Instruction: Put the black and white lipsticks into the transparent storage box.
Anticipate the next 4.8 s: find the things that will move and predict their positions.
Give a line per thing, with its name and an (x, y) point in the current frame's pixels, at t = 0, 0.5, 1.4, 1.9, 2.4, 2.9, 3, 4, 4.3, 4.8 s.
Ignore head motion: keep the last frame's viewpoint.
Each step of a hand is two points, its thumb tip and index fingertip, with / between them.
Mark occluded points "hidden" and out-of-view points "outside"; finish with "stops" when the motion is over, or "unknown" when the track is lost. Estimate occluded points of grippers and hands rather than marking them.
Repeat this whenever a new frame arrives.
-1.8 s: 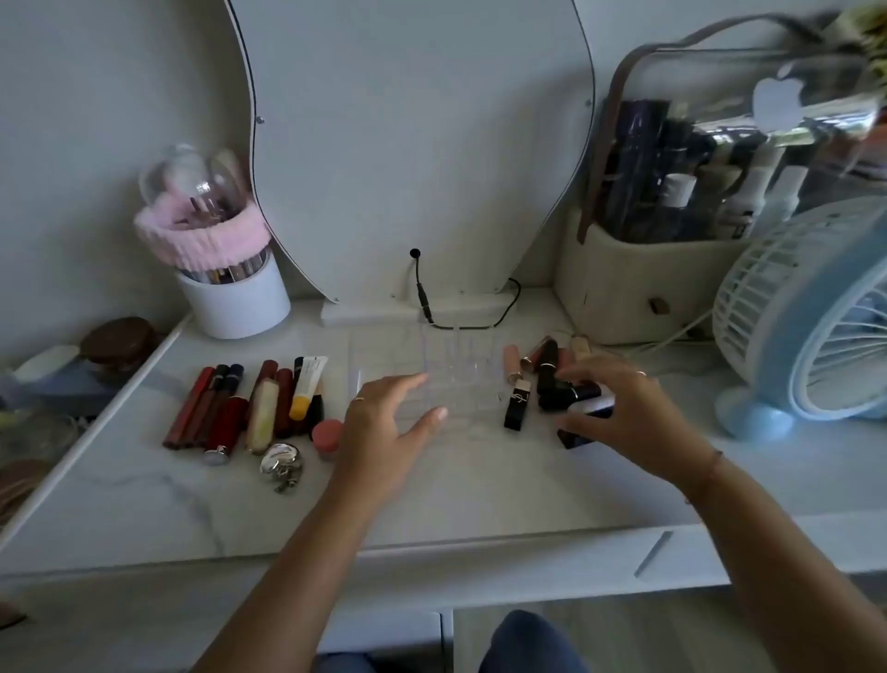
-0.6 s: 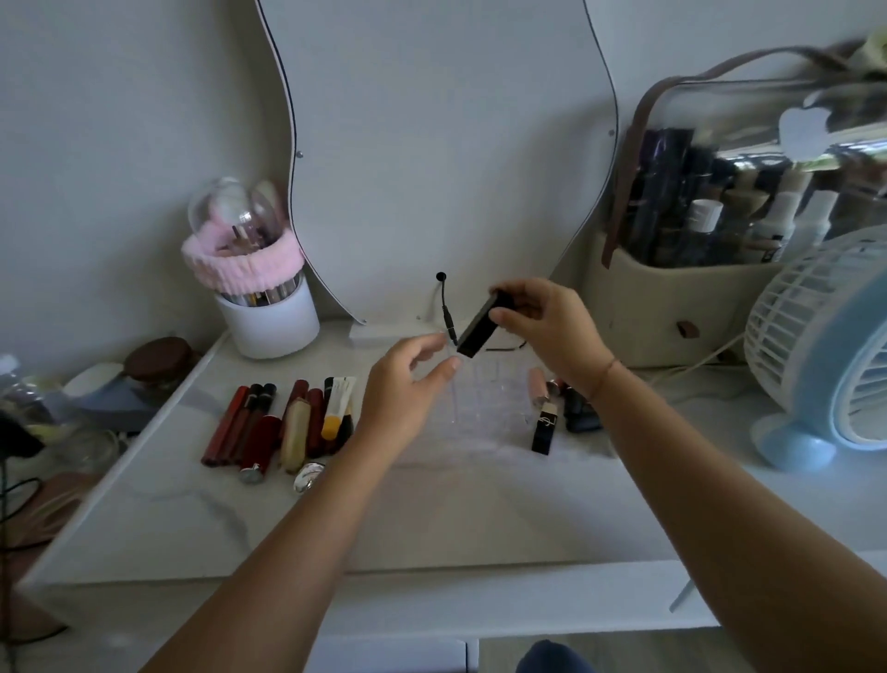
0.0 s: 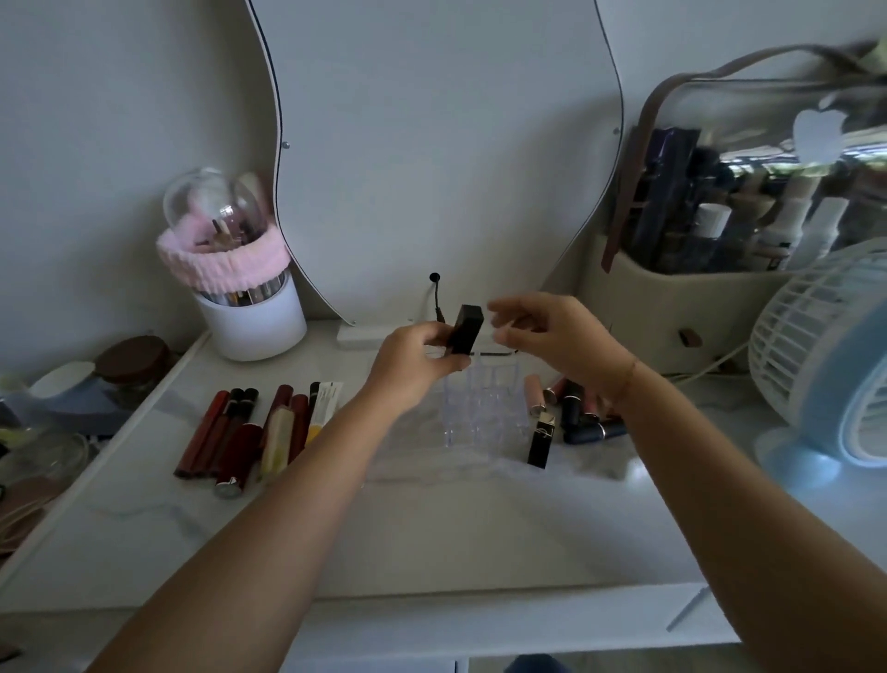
square black lipstick: (464, 332) (464, 368) (458, 371) stops
rounded black lipstick: (595, 432) (595, 432) (573, 395) (478, 334) (471, 361) stops
white lipstick: (635, 472) (635, 472) (635, 472) (635, 472) (635, 472) (635, 472) (660, 478) (459, 384) (460, 389) (458, 391)
left hand: (470, 357)/(463, 337) (466, 359)/(462, 337) (456, 353)/(456, 332) (454, 356)/(452, 333) (456, 357)/(454, 334) (444, 438)/(438, 413) (445, 452)/(442, 428) (440, 450)/(447, 429) (440, 452)/(447, 430) (443, 444)/(444, 421)
right hand: (495, 335)/(489, 307) (608, 445)/(600, 416) (569, 384)/(555, 362) (483, 326)/(477, 310) (472, 352)/(462, 337) (619, 464)/(612, 435) (627, 482)/(621, 453) (457, 364)/(465, 369) (457, 378)/(467, 372) (562, 412)/(577, 369)

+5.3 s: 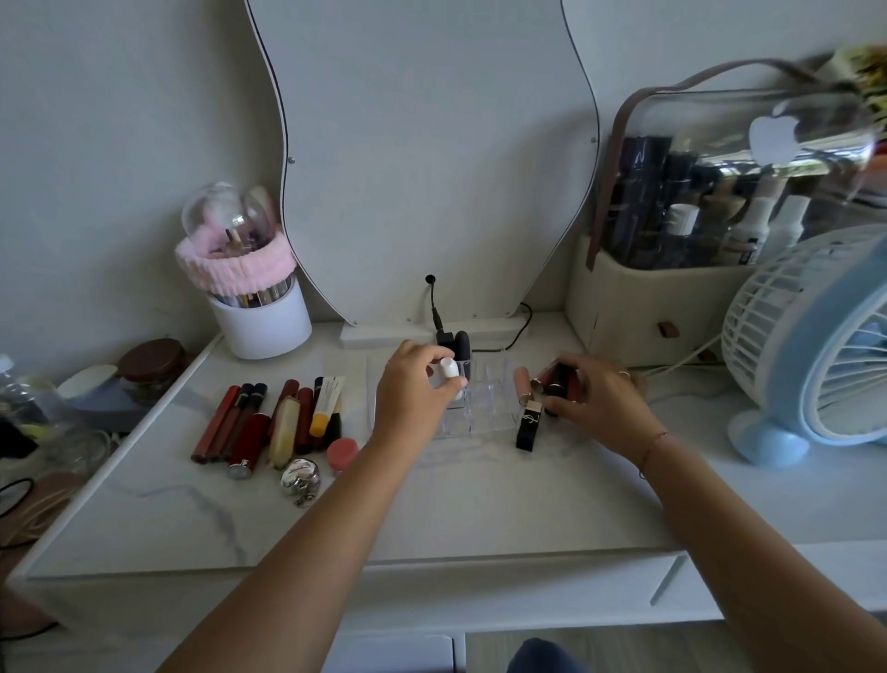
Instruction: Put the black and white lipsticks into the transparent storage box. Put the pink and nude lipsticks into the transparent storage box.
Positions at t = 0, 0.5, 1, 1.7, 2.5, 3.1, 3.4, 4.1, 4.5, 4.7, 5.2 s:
white lipstick: (450, 372) (460, 352) (455, 357) (449, 376) stops
black lipstick with silver band: (557, 387) hidden hidden hidden (552, 383) (513, 344) (472, 360) (465, 379) stops
square black lipstick with gold band: (528, 426) (528, 426) (528, 426) (528, 426) (528, 426) (528, 426) (528, 426) (528, 426) (528, 429) (532, 422) (525, 359)
left hand: (463, 378)/(452, 358) (457, 353)/(444, 341) (439, 425)/(437, 407) (440, 425)/(442, 413) stops
right hand: (542, 399)/(549, 381) (484, 360)/(479, 346) (452, 340)/(456, 328) (496, 360)/(505, 331) (543, 406)/(547, 356) (523, 321)/(525, 301) (478, 343)/(477, 324) (524, 414)/(532, 386) (508, 451)/(517, 394) (517, 428)/(520, 405) (522, 363)/(529, 339)

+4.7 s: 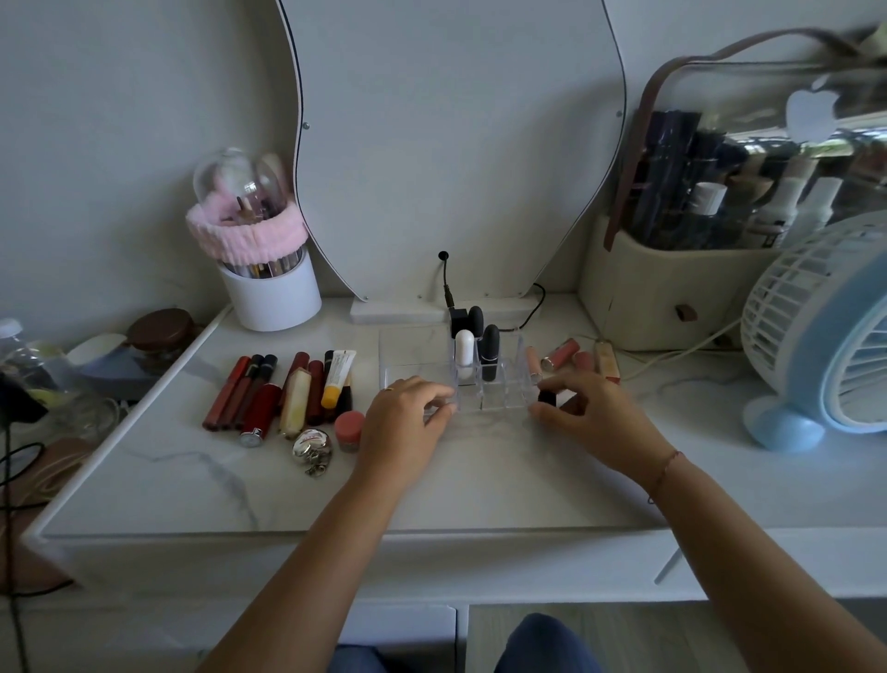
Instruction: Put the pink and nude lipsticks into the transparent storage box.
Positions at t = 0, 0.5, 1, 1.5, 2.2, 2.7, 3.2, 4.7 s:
square black lipstick with gold band: (546, 400) (543, 335) (512, 347) stops
pink lipstick: (583, 362) (583, 362) (583, 362) (583, 362) (525, 359) (481, 355) (470, 373) (469, 383)
pink lipstick: (560, 354) (560, 354) (560, 354) (560, 354) (560, 354) (560, 354) (560, 354) (560, 335)
right hand: (529, 406)/(533, 384) (537, 341)/(545, 317) (513, 342)/(510, 322) (575, 375)/(575, 334) (512, 385)/(513, 332) (468, 379)/(471, 336) (462, 367)/(465, 346) (534, 351)/(551, 317)

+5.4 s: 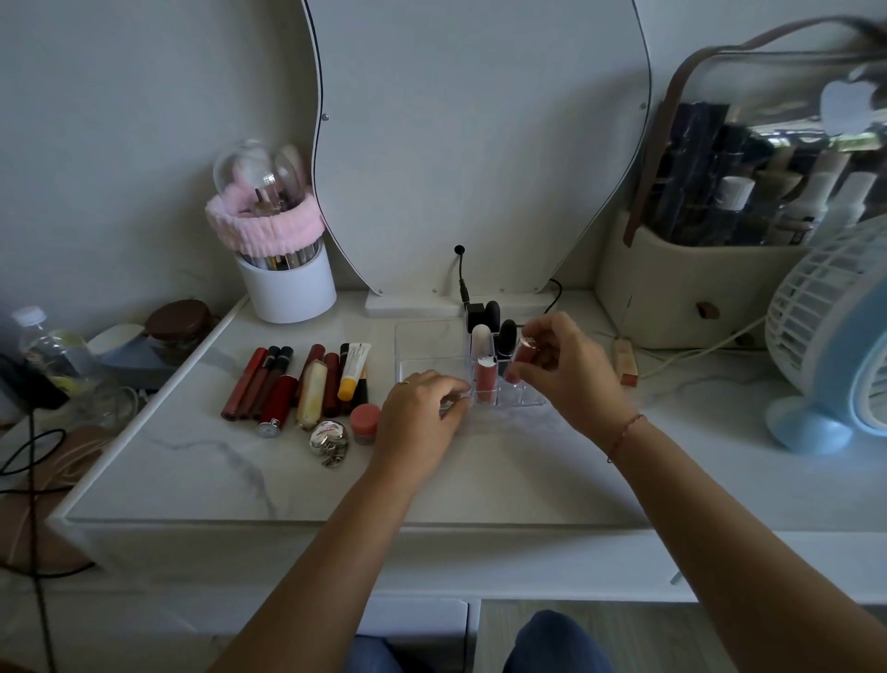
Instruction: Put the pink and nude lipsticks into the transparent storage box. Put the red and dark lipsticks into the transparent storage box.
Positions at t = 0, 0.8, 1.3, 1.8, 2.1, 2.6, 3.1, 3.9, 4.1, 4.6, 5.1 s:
pink lipstick: (521, 359) (509, 380) stops
nude lipstick: (552, 361) (552, 361) (552, 361) (563, 371) (559, 342) (533, 377) stops
gold and peach lipstick: (625, 361) hidden hidden hidden hidden hidden (613, 350) (534, 289) (531, 289) (519, 317) (516, 320)
right hand: (512, 367)/(523, 335) (569, 338)/(574, 314) (552, 372)/(542, 335) (563, 370)/(559, 353) (563, 332)/(560, 310) (533, 367)/(533, 347) (608, 342)/(623, 354) (528, 294)/(530, 282) (528, 299)/(529, 288) (526, 310)/(520, 303) (557, 314)/(550, 307)

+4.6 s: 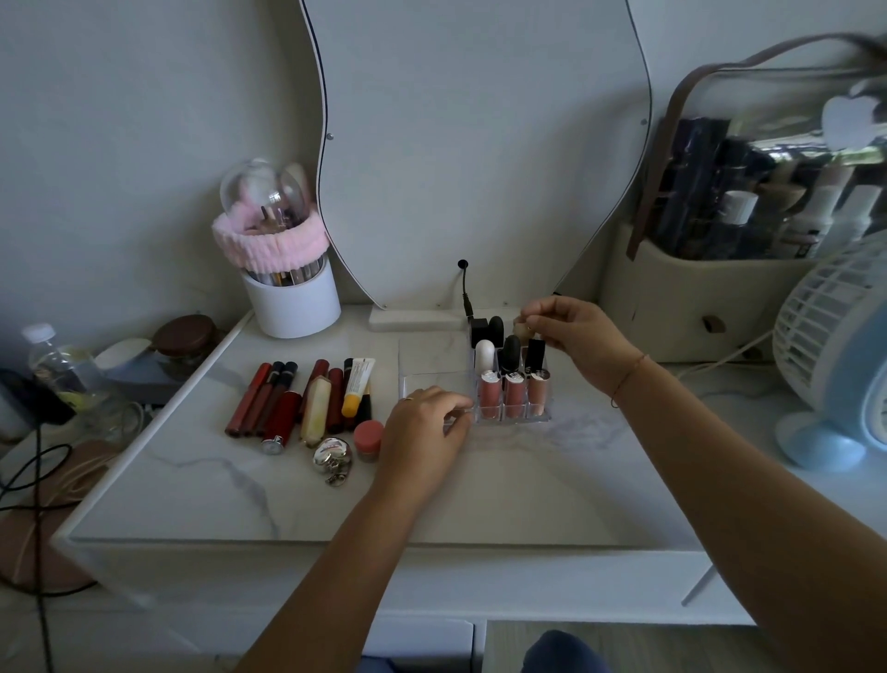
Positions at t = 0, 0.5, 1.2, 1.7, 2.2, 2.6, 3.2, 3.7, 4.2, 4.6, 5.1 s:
slim red lipstick tube: (248, 398) (248, 398) (250, 393) (239, 356) (393, 303) (405, 340) (405, 342) (405, 345) (410, 351) stops
rose lipstick tube with black cap: (263, 397) (263, 397) (263, 397) (263, 397) (263, 397) (263, 397) (263, 397) (263, 397) (263, 398) (262, 399) (250, 375)
left hand: (468, 410)/(472, 399) (456, 403)/(460, 388) (257, 380)/(250, 374) (245, 347)/(247, 344) (397, 294)/(395, 286) (412, 333)/(407, 326) (412, 338)/(405, 325) (409, 341)/(409, 330) (354, 329)/(349, 319) (281, 362)/(270, 365) (256, 337)/(254, 337)
right hand: (529, 325)/(524, 318) (561, 329)/(554, 321) (569, 386)/(565, 373) (568, 387)/(566, 375) (566, 385)/(566, 375) (566, 386)/(566, 374) (551, 382)/(555, 369) (514, 388)/(524, 356) (520, 395)/(536, 359) stops

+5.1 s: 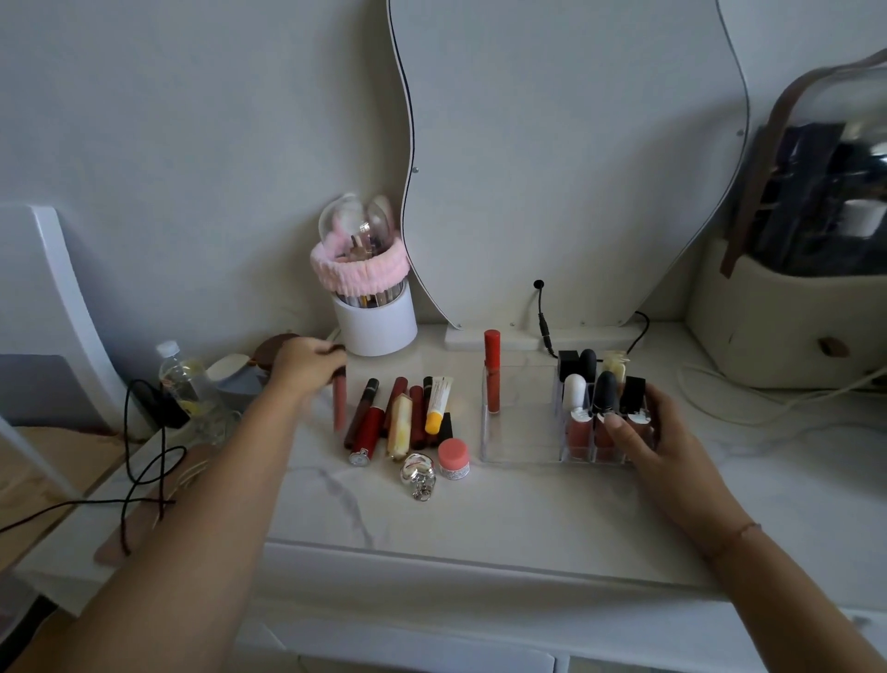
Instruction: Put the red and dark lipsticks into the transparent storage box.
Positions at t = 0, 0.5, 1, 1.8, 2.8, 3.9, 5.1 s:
rose lipstick tube with black cap: (340, 390) (522, 310) (514, 367) (505, 367) stops
dark lipstick tube with black cap: (362, 412) (362, 412) (362, 412) (362, 412) (355, 394) (522, 366) (519, 368)
left hand: (345, 355)/(343, 355) (515, 283)/(513, 259) (520, 343)/(521, 325) (514, 345)/(511, 319) (367, 371)/(362, 373) (526, 348)/(521, 325) (487, 312)/(481, 300)
right hand: (607, 418)/(629, 378) (606, 417)/(627, 380) (601, 419)/(626, 380) (593, 442)/(620, 383) stops

